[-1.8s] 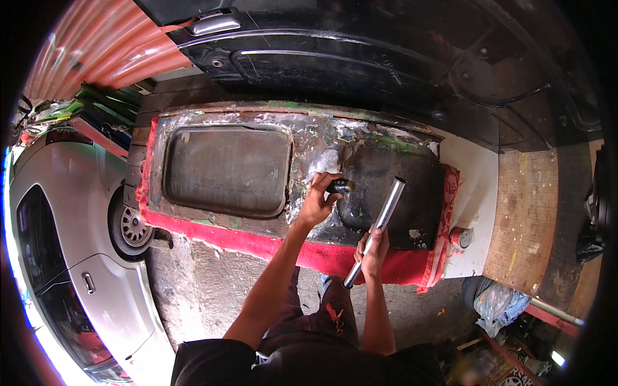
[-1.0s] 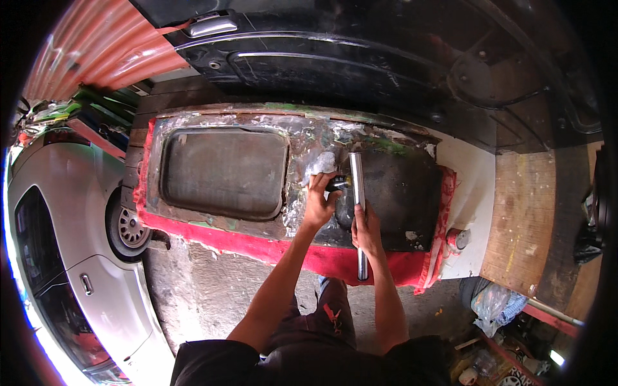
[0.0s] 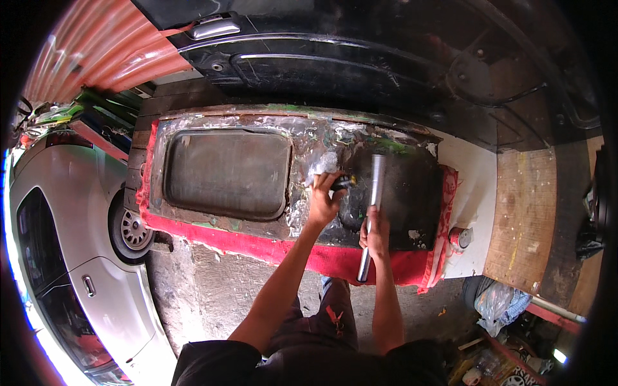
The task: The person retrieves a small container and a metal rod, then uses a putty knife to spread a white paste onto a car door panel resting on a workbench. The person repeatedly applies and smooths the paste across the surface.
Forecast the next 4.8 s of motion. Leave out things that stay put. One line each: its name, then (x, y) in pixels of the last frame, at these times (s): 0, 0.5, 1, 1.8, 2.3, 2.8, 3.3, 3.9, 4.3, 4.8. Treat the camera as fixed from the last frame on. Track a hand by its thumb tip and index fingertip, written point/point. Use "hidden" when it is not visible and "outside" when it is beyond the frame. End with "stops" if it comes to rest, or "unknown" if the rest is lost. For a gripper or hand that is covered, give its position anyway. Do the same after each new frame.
silver metal pipe: (372, 218) (379, 220) (386, 221) (371, 227) (381, 230) (356, 229) (365, 232) (383, 235) (379, 236) (371, 238)
putty knife with black and yellow handle: (339, 182) (343, 188) (340, 193) (336, 191) (342, 196) (337, 196) stops
left hand: (342, 192)/(341, 173) (344, 197)/(346, 180) (341, 200)/(343, 183) (340, 201)/(339, 182) (345, 207)/(347, 190) stops

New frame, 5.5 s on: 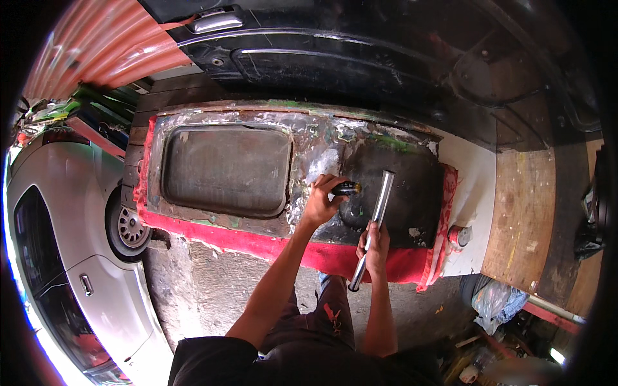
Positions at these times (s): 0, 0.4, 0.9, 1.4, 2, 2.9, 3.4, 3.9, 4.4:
silver metal pipe: (373, 231) (367, 222) (361, 227) (379, 218) (376, 198) (392, 205) (374, 210) (397, 203) (400, 204)
putty knife with black and yellow handle: (343, 188) (338, 185) (337, 186) (339, 179) (338, 173) (340, 177) (339, 174) (339, 177) (342, 179)
left hand: (344, 198)/(346, 179) (344, 196)/(343, 176) (341, 197)/(340, 177) (345, 189)/(344, 169) stops
right hand: (377, 222)/(370, 229) (368, 210)/(363, 218) (359, 219)/(355, 226) (383, 208)/(375, 217) (377, 184)/(372, 195) (397, 192)/(387, 201) (376, 192)/(371, 205) (405, 188)/(394, 199) (399, 191)/(388, 203)

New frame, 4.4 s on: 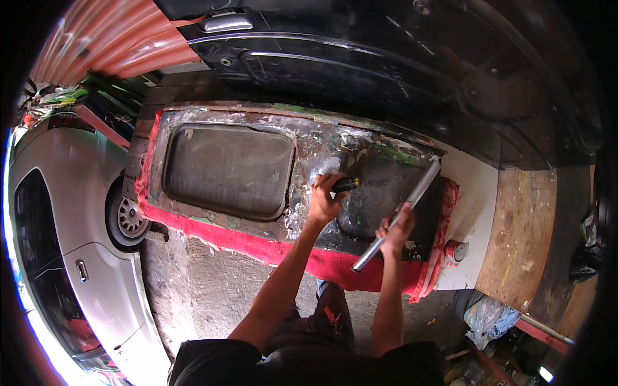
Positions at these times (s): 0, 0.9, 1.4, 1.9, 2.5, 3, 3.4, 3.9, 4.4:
silver metal pipe: (398, 216) (393, 225) (389, 226) (361, 235) (367, 252) (331, 276) (329, 281) (315, 278) (305, 273)
putty knife with black and yellow handle: (342, 187) (346, 190) (341, 193) (341, 193) (322, 235) (280, 229) (269, 212) (270, 212) (265, 211)
right hand: (398, 203)/(387, 214) (401, 209)/(390, 220) (395, 216)/(383, 223) (369, 220)/(364, 230) (373, 240)/(364, 248) (335, 265)/(329, 273) (334, 270)/(328, 278) (318, 268)/(313, 276) (308, 263)/(303, 271)

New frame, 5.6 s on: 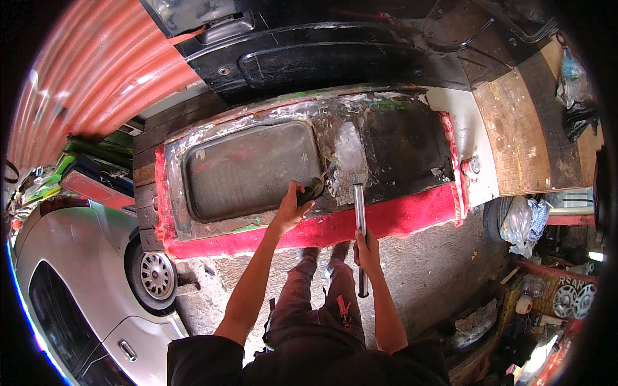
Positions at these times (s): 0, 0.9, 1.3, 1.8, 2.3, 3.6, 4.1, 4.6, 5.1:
silver metal pipe: (362, 239) (361, 242) (361, 242) (351, 240) (344, 232) (353, 234) (348, 237) (348, 238) (337, 252)
left hand: (312, 202)/(303, 194) (316, 194)/(317, 192) (315, 186)/(316, 193) (316, 185)/(316, 190) (324, 182)/(325, 189) (320, 185)/(321, 192) stops
right hand: (358, 231)/(355, 238) (357, 234)/(354, 240) (356, 239)/(357, 235) (344, 248)/(351, 235) (337, 241)/(341, 227) (346, 241)/(350, 228) (345, 244)/(347, 231) (342, 244)/(344, 232) (335, 257)/(335, 245)

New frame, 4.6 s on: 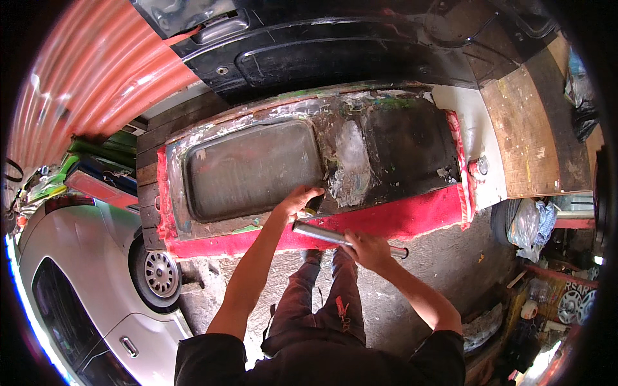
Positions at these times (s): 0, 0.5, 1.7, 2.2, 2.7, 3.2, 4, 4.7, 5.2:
silver metal pipe: (349, 241) (337, 255) (354, 231) (341, 246) (353, 236) (357, 227) (333, 251) (352, 235) (358, 232)
right hand: (342, 247)/(345, 235) (335, 260)/(334, 248) (345, 238)/(348, 227) (337, 253)/(339, 240) (345, 242)/(347, 230) (351, 231)/(357, 220) (332, 255)/(334, 242) (343, 242)/(349, 231) (350, 235)/(359, 226)

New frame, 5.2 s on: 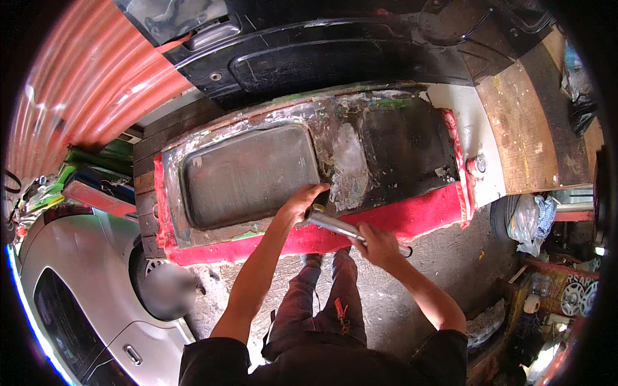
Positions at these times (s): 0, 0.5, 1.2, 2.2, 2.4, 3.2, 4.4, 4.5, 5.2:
silver metal pipe: (359, 234) (349, 246) (342, 247) (339, 254) (337, 252) (358, 230) (350, 247) (350, 247) (339, 245)
putty knife with black and yellow handle: (322, 198) (317, 201) (319, 199) (317, 199) (317, 199) (319, 198) (314, 208) (314, 207) (314, 200)
left hand: (326, 185)/(326, 196) (321, 188)/(322, 196) (322, 186)/(325, 195) (321, 185)/(324, 198) (320, 185)/(322, 198) (317, 183)/(324, 195) (318, 194)/(321, 199) (318, 193)/(321, 199) (319, 186)/(321, 198)
right hand: (352, 239)/(360, 229) (342, 252)/(348, 237) (339, 249)/(345, 234) (337, 261)/(342, 246) (335, 261)/(340, 245) (350, 238)/(357, 226) (346, 253)/(353, 241) (346, 253)/(353, 241) (333, 251)/(340, 238)

